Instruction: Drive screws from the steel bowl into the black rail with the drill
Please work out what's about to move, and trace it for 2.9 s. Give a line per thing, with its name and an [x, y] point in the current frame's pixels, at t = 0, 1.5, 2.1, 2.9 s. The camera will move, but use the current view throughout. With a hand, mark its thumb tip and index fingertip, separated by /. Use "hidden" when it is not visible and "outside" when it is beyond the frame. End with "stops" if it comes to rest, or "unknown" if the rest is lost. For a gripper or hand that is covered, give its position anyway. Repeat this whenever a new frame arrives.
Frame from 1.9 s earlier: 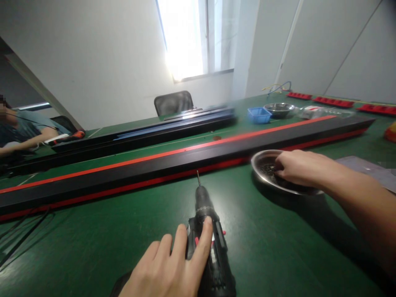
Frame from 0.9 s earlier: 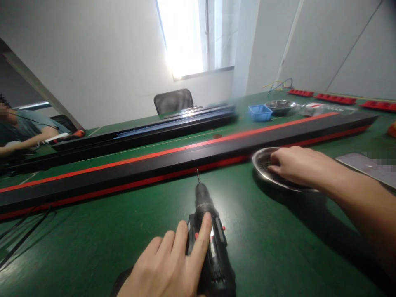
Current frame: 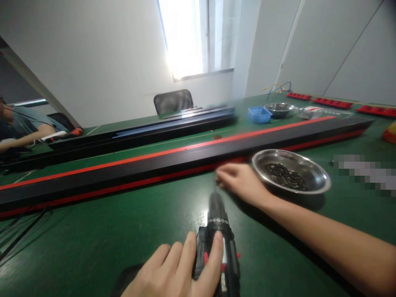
right hand: [218, 173]/[215, 177] [217, 175]/[211, 173] [220, 175]/[211, 173] [220, 174]/[211, 170]

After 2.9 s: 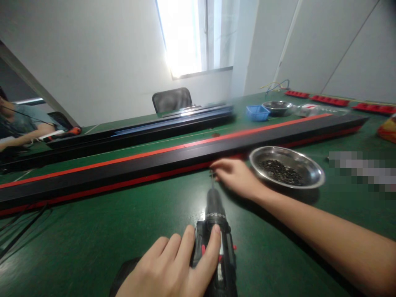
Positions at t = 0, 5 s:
black cordless drill: [217, 243] [206, 229]
left hand: [193, 256]/[216, 231] [208, 270]/[206, 213]

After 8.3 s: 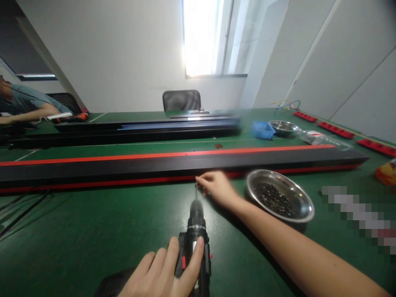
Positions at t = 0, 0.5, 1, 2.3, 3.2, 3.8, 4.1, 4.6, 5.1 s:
right hand: [196, 179]/[195, 185] [199, 178]/[197, 187] [201, 176]/[200, 189] [262, 189]/[260, 187] [261, 179]/[264, 183] [195, 174]/[196, 177] [196, 176]/[195, 178] [196, 176]/[196, 181] [198, 175]/[198, 183]

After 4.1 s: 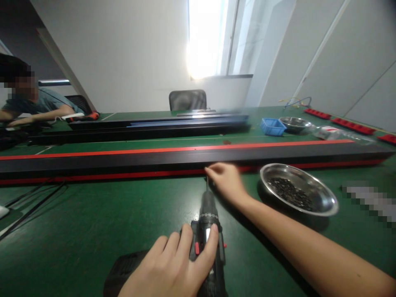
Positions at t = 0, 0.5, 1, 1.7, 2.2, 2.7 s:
black cordless drill: [209, 240] [209, 239] [209, 239] [210, 240] [209, 234] [207, 232]
left hand: [190, 257]/[214, 229] [189, 257]/[215, 229] [190, 258]/[214, 229] [190, 259]/[214, 228] [194, 258]/[214, 222] [206, 271]/[212, 218]
right hand: [206, 169]/[205, 172] [206, 169]/[206, 174] [209, 168]/[208, 177] [211, 168]/[207, 175] [227, 168]/[233, 182] [280, 189]/[281, 188]

